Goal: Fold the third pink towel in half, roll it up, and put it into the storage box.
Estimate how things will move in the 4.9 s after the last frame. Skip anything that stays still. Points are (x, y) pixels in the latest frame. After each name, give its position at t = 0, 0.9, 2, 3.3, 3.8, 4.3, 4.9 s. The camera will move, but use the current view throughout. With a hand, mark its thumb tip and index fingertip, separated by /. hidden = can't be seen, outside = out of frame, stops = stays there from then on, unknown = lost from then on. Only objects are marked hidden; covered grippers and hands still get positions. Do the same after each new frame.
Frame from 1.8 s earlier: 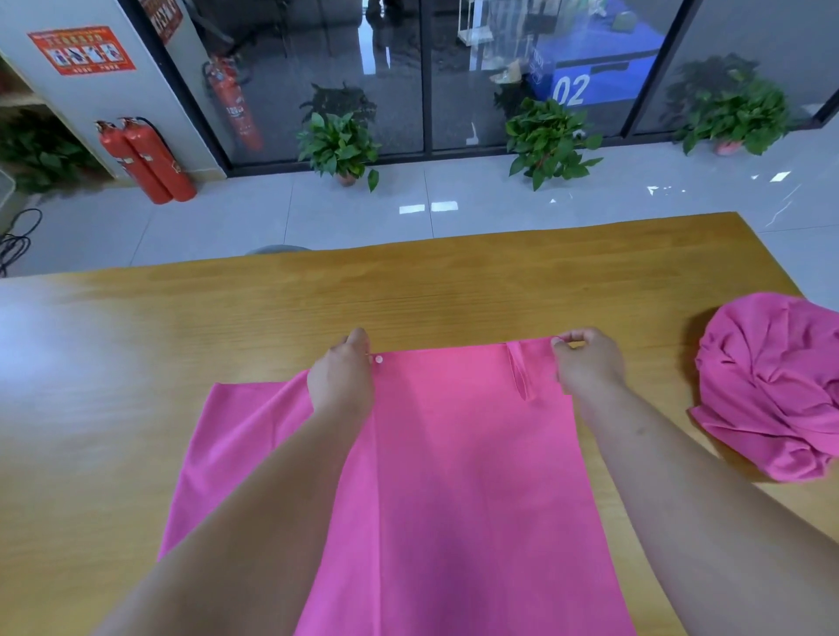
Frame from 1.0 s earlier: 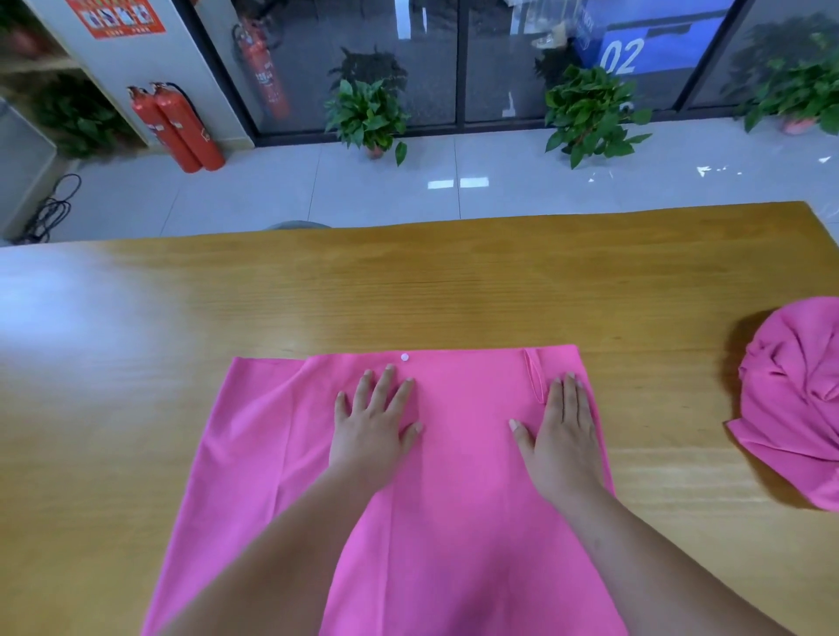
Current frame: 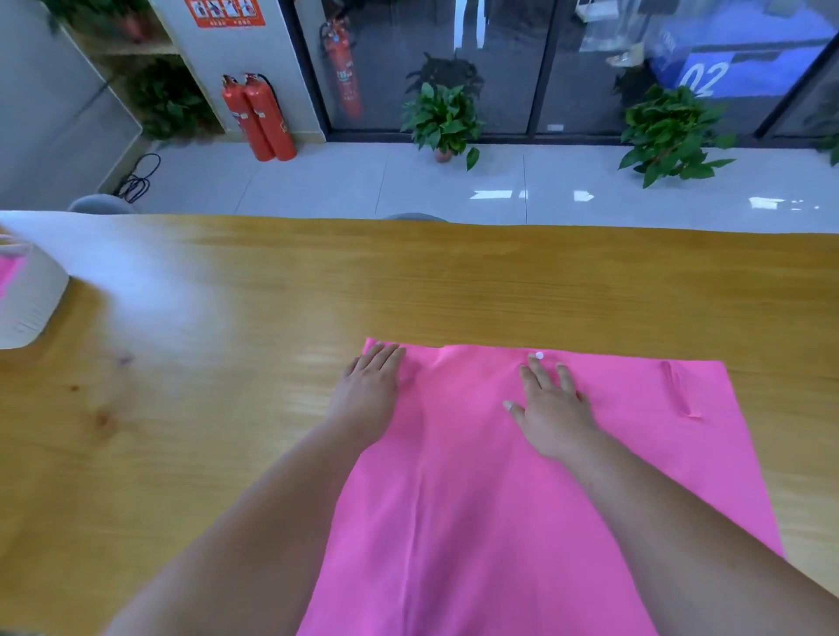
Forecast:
pink towel with hanging loop: (518, 525) (503, 509) (498, 501) (500, 490) (506, 462) (505, 451) (508, 443)
left hand: (388, 376)/(398, 343) (364, 333)/(359, 332) (353, 324)/(343, 312) (411, 390)/(391, 349) (421, 401)/(408, 358) (459, 408)/(456, 367) (454, 391)/(444, 352)
right hand: (506, 399)/(524, 364) (503, 392)/(521, 363) (531, 407)/(523, 364) (576, 398)/(602, 368) (566, 408)/(592, 376) (476, 418)/(483, 376) (497, 399)/(508, 362)

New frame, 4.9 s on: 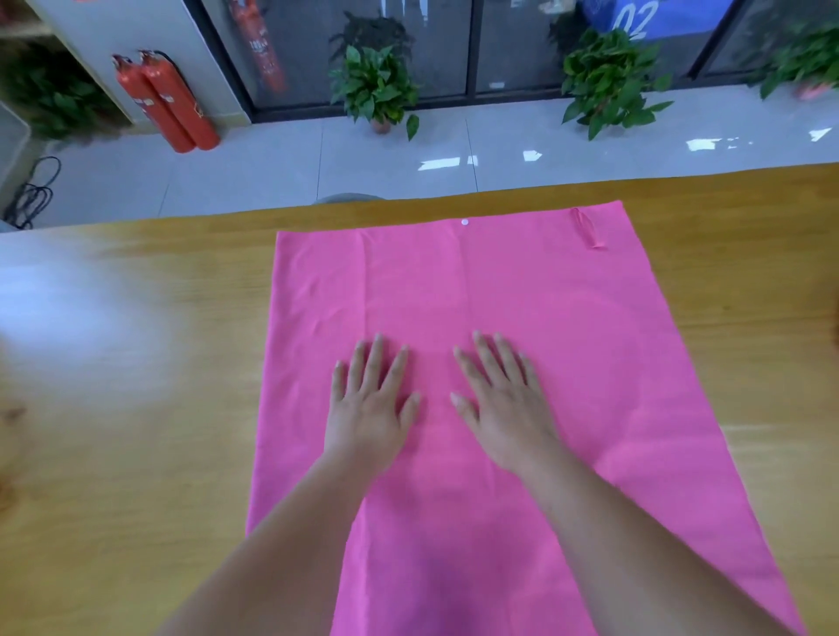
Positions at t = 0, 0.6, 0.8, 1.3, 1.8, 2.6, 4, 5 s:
pink towel with hanging loop: (478, 439) (471, 418) (478, 413) (481, 414) (487, 400) (478, 404) (498, 415) (506, 426)
left hand: (412, 393)/(396, 349) (405, 414)/(386, 367) (368, 420)/(348, 375) (365, 471)/(347, 420) (390, 502)/(375, 443) (398, 561)/(382, 497) outside/(325, 625) outside/(297, 627)
right hand: (460, 394)/(468, 349) (472, 421)/(485, 373) (575, 408)/(598, 367) (515, 458)/(535, 408) (445, 503)/(452, 444) (596, 547)/(619, 487) outside/(701, 585) outside/(491, 559)

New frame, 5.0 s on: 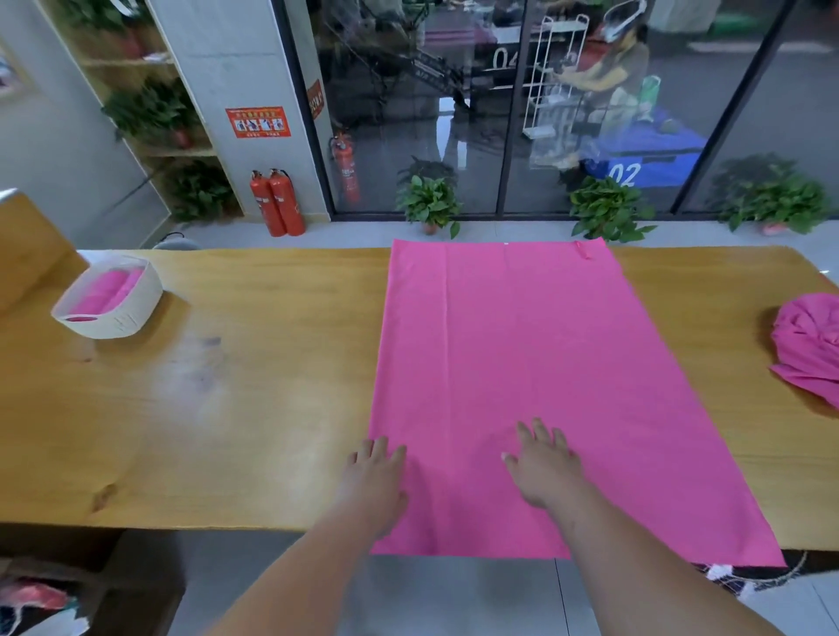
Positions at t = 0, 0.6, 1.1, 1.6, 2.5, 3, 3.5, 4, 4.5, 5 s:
pink towel with hanging loop: (535, 380) (535, 380) (535, 380) (535, 380) (516, 381) (508, 378) (453, 382) (470, 365) (499, 352) (553, 360)
left hand: (402, 487)/(401, 443) (341, 432)/(348, 389) (367, 362)/(372, 331) (370, 360)/(371, 329) (387, 327)/(388, 307) (373, 325)/(380, 308) (319, 327)/(331, 316) (356, 292)/(372, 282) (473, 265)/(477, 241) (561, 289)/(558, 262)
right hand: (506, 451)/(522, 419) (409, 439)/(429, 406) (385, 381)/(404, 354) (363, 404)/(393, 382) (368, 431)/(369, 409) (369, 408)/(371, 382) (321, 409)/(316, 393) (379, 363)/(380, 350) (520, 348)/(509, 328) (617, 366)/(601, 348)

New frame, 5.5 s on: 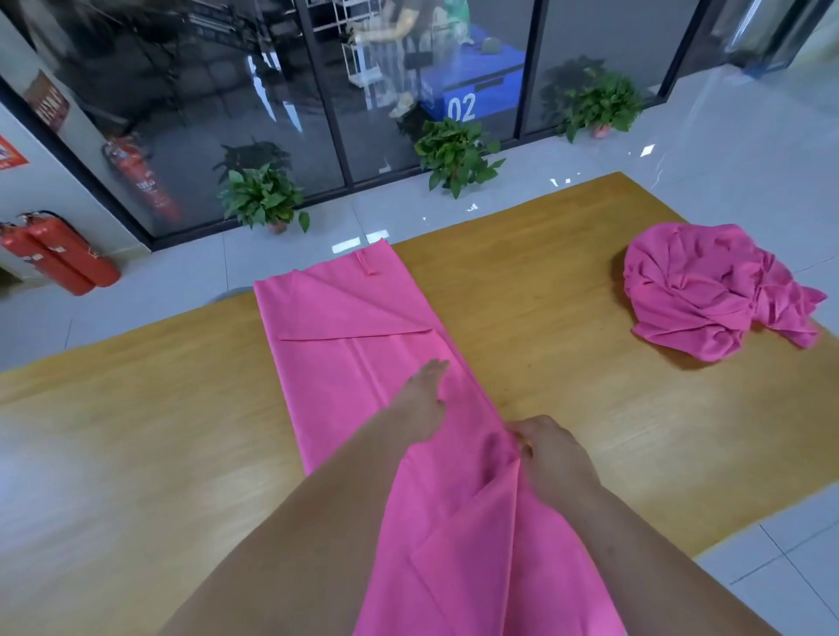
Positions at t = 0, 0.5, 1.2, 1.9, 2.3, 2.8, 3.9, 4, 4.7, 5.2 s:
pink towel with hanging loop: (433, 452) (392, 459) (390, 500) (426, 491) (438, 518) (432, 521) (447, 536) (443, 521) (445, 509) (445, 511)
left hand: (432, 403)/(437, 363) (409, 515)/(420, 458) outside/(408, 581) outside/(445, 598) outside outside outside outside outside outside
right hand: (527, 445)/(503, 426) (524, 525)/(484, 484) outside/(470, 595) outside/(532, 597) (591, 601)/(576, 561) (580, 590)/(566, 556) outside outside (641, 635)/(643, 623) outside/(611, 630)

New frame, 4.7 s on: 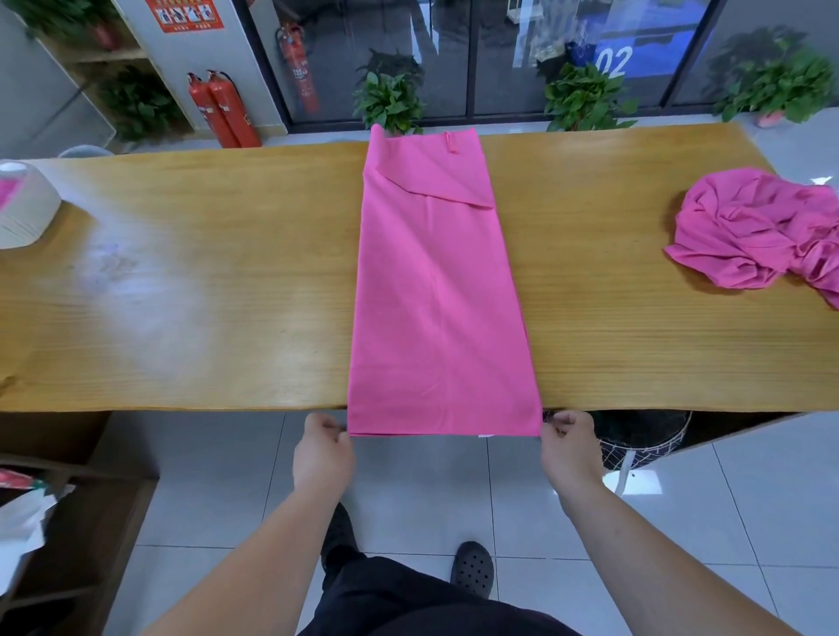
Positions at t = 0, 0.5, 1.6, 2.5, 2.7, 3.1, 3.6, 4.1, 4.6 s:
pink towel with hanging loop: (438, 278) (437, 278) (425, 261) (423, 313) (411, 280) (423, 353) (427, 323) (436, 331) (430, 316)
left hand: (335, 438)/(336, 430) (350, 420)/(348, 420) (327, 377)/(329, 380) (330, 453)/(319, 454) (289, 347)/(274, 350) (319, 507)/(310, 504) (382, 436)/(390, 379) (409, 415)/(395, 368) (405, 342)/(394, 334)
right hand: (548, 424)/(554, 421) (526, 421)/(528, 415) (532, 349)/(537, 351) (522, 442)/(526, 439) (553, 328)/(552, 320) (528, 507)/(525, 501) (480, 430)/(488, 380) (468, 405)/(482, 381) (466, 350)/(484, 364)

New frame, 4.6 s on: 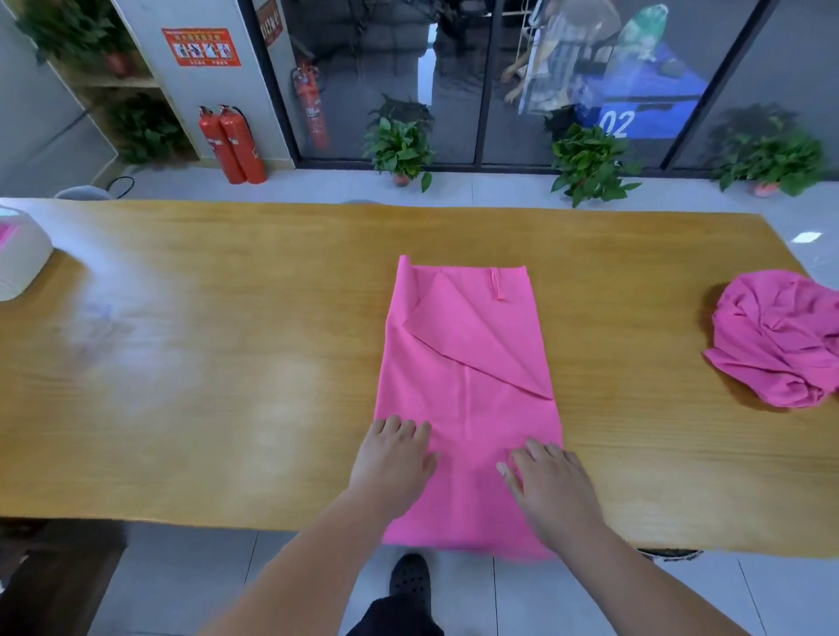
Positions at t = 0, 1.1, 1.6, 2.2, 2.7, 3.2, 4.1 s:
pink towel with hanging loop: (467, 426) (470, 345) (462, 358) (465, 355) (473, 330) (465, 335) (464, 328)
left hand: (436, 452)/(421, 433) (448, 303)/(443, 285) (435, 306)/(433, 286) (442, 292)/(435, 258) (458, 271)/(453, 254) (401, 251)/(408, 246) (440, 287)/(426, 259)
right hand: (505, 465)/(521, 477) (490, 267)/(490, 244) (440, 347)/(446, 321) (517, 275)/(520, 276) (536, 240)/(532, 247) (529, 268)/(525, 267) (482, 285)/(498, 260)

